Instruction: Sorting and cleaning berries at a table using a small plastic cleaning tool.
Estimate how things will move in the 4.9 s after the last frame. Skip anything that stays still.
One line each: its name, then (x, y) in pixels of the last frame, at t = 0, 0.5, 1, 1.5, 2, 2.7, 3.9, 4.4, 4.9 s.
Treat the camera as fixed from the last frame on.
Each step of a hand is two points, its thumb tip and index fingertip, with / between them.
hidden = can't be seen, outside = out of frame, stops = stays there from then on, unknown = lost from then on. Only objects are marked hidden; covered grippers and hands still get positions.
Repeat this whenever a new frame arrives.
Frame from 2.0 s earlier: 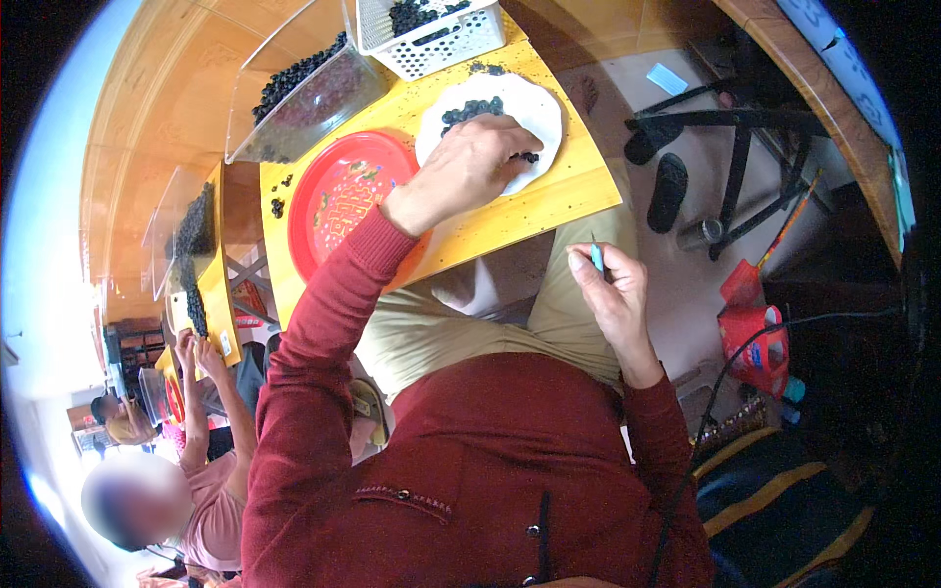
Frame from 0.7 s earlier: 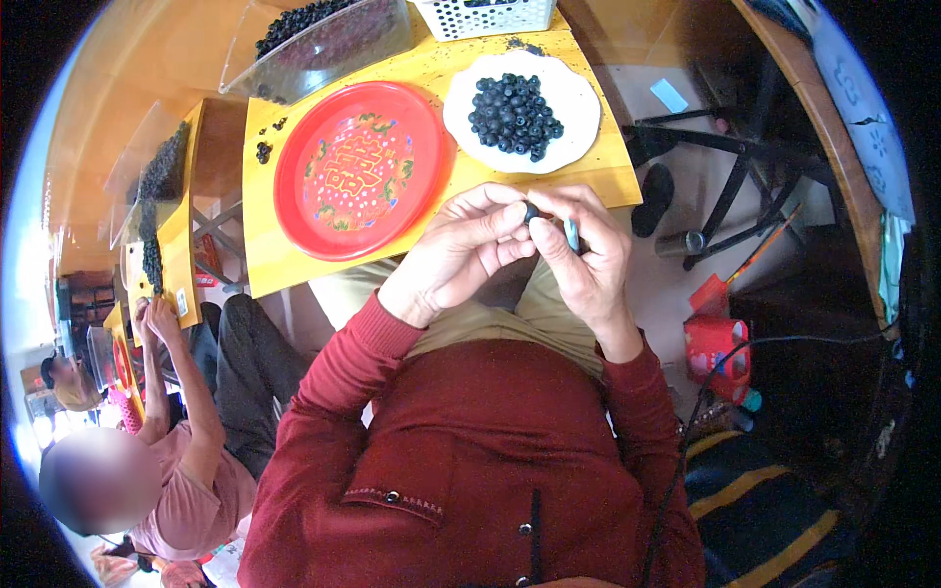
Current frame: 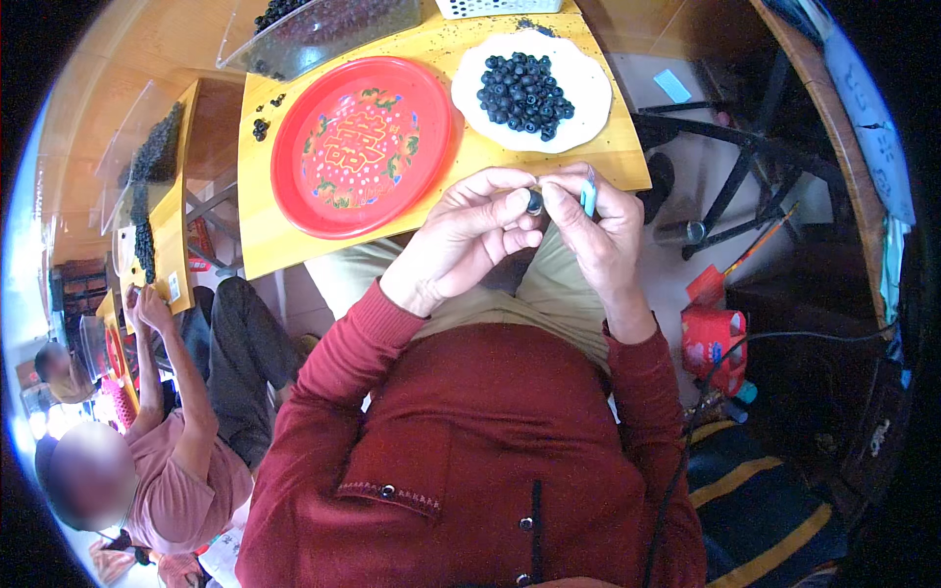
small blue-handled cleaning tool: (588, 196) (564, 212) (567, 219) (584, 213) (590, 225) (607, 222) (618, 211) (629, 198) outside
dark round berry: (534, 201) (538, 199) (543, 196) (554, 222) (557, 207) (583, 209) (589, 202) (597, 183) hidden
right hand: (551, 192)/(542, 185) (549, 216)/(553, 178) (557, 223)/(559, 187) (576, 223)/(572, 191) (583, 234)/(577, 196) (580, 219)/(586, 199) (587, 205)/(586, 195) (594, 188)/(595, 176) outside

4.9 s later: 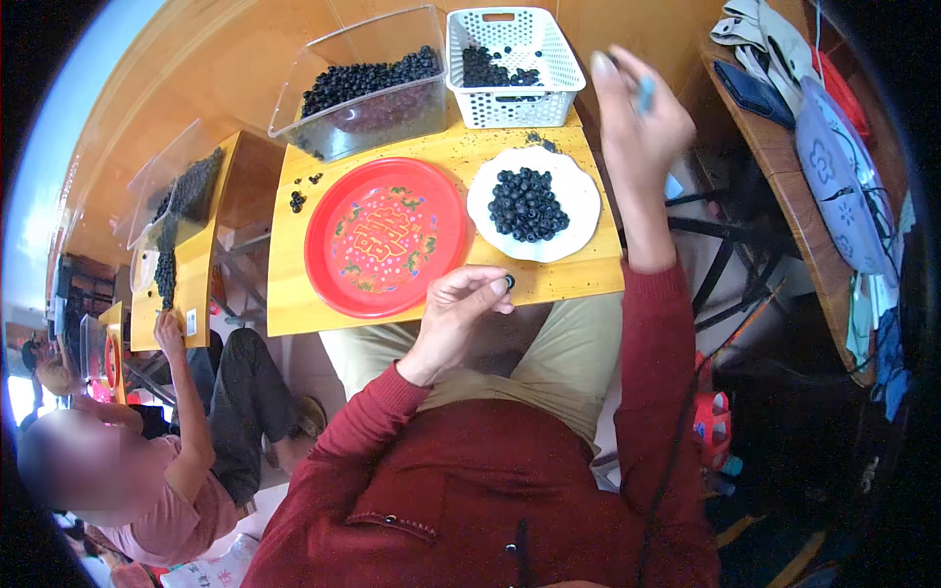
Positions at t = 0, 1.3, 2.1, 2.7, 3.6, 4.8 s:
small blue-handled cleaning tool: (644, 96) (535, 288) (273, 234) hidden (504, 170) (578, 197)
dark round berry: (509, 281) (490, 290) hidden hidden hidden hidden
left hand: (496, 286)/(502, 274) (473, 291)/(480, 278) (477, 323)/(478, 315) (493, 400)/(494, 391) outside unknown
right hand: (599, 64)/(607, 56) (499, 276)/(498, 270) (189, 245)/(213, 227) unknown

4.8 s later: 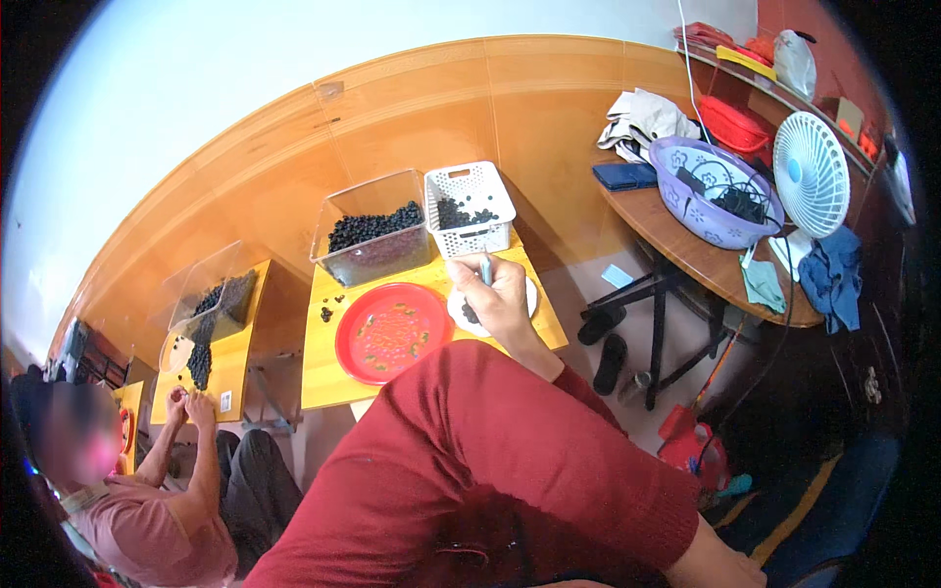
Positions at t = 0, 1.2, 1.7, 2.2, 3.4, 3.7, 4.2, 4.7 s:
small blue-handled cleaning tool: (487, 270) (470, 311) (448, 330) (449, 347) (468, 350) (477, 355) (518, 240) (523, 257)
dark round berry: hidden (435, 327) (427, 332) (431, 342) (449, 361) (460, 360) hidden hidden
left hand: outside (423, 337)/(427, 324) (413, 337)/(421, 324) (417, 344)/(426, 335) (439, 358)/(443, 353) (450, 359)/(451, 356) (477, 373)/(474, 371) (489, 352)/(490, 339)
right hand: (452, 267)/(449, 273) (459, 317)/(456, 307) (445, 333)/(441, 320) (443, 353)/(440, 336) (454, 357)/(458, 362) (459, 361)/(460, 360) (492, 244)/(497, 234) (505, 258)/(508, 255)

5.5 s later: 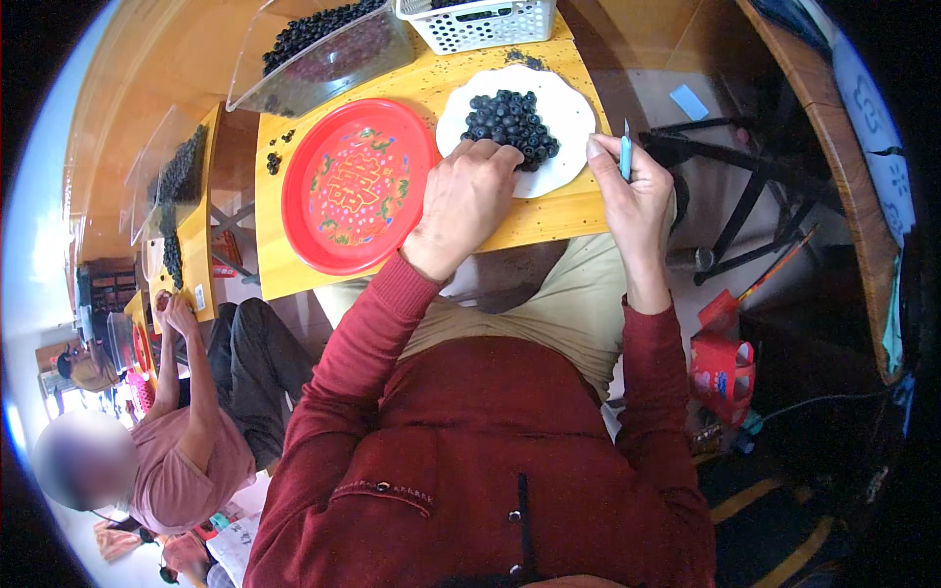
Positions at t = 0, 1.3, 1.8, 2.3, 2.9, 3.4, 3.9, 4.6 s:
small blue-handled cleaning tool: (625, 156) (608, 184) (550, 214) (552, 207) (571, 193) (535, 204) (536, 205) (596, 182)
dark round berry: hidden (518, 179) (508, 195) (507, 198) (518, 199) (509, 181) (513, 187) (522, 199)
left hand: (509, 178)/(513, 161) (522, 195)/(527, 168) (493, 192)/(497, 179) (489, 197)/(500, 183) (497, 198)/(509, 186) (489, 185)/(501, 176) (494, 187)/(506, 178) (504, 198)/(516, 188)
right hand: (591, 146)/(591, 140) (576, 174)/(572, 168) (517, 210)/(510, 178) (508, 211)/(510, 193) (535, 197)/(524, 193) (526, 209)/(527, 176) (527, 214)/(528, 180) (586, 185)/(579, 164)

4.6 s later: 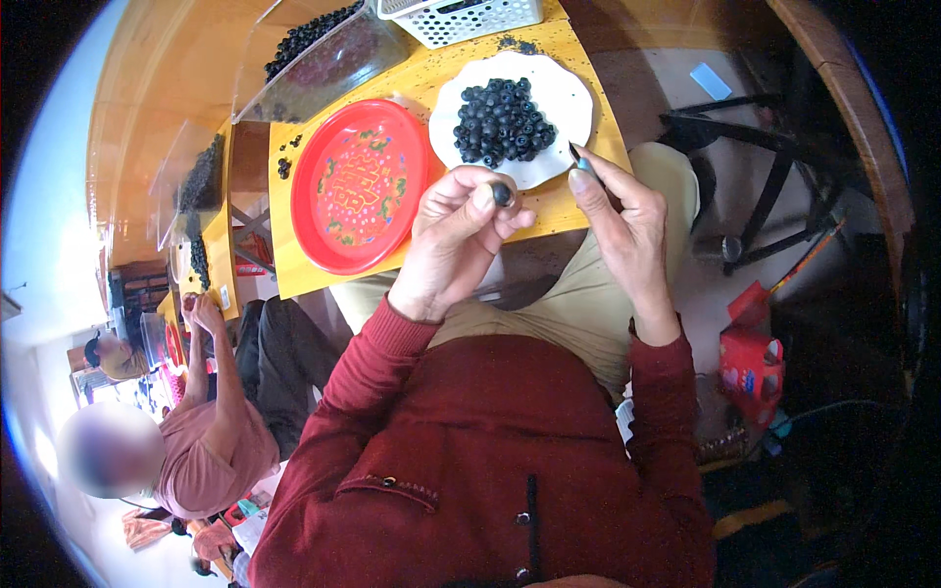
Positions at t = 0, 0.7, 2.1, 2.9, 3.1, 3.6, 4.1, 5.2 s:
small blue-handled cleaning tool: (587, 169) (558, 218) (600, 85) (602, 108) (601, 109) (601, 111) (595, 114) (613, 134)
dark round berry: (500, 194) (519, 200) hidden hidden hidden hidden hidden hidden
left hand: (480, 195)/(493, 183) (496, 196)/(510, 188) (492, 242)/(486, 236) (481, 234)/(474, 223) (484, 235)/(476, 222) (515, 293)/(512, 283) unknown
right hand: (573, 174)/(570, 150) (518, 219)/(513, 175) (592, 84)/(596, 74) (591, 109)/(597, 94) (590, 108)/(597, 95) (592, 109)/(595, 96) (586, 110)/(591, 99) (602, 127)/(602, 107)

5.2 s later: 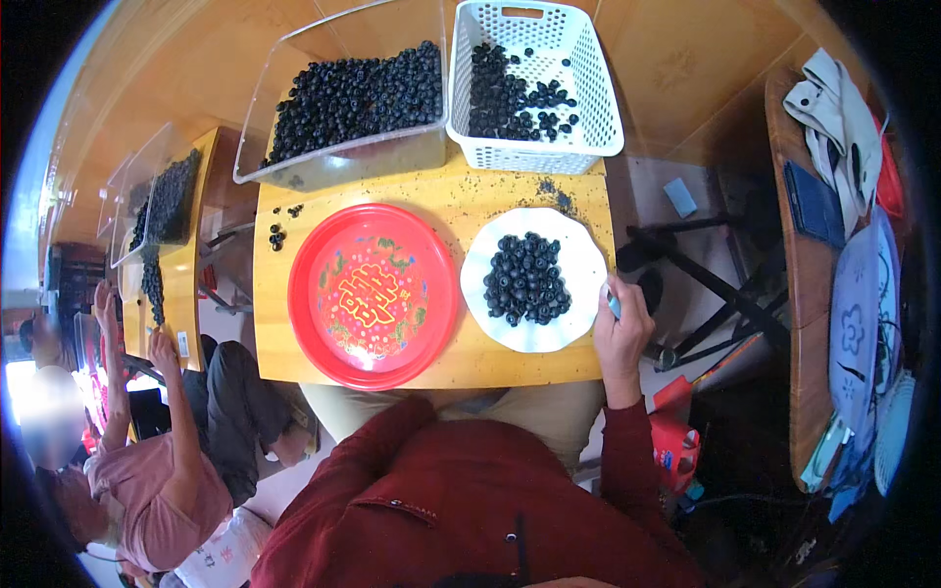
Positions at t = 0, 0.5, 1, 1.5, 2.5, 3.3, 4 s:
small blue-handled cleaning tool: (613, 303) (608, 301) (609, 293) (603, 287) (592, 282) (606, 275) (615, 275)
right hand: (604, 293)/(612, 278) (603, 291)/(612, 272) (600, 283)/(607, 266) (597, 282)/(604, 264) (595, 279)/(601, 262) (602, 273)/(608, 260) (606, 271)/(613, 259)

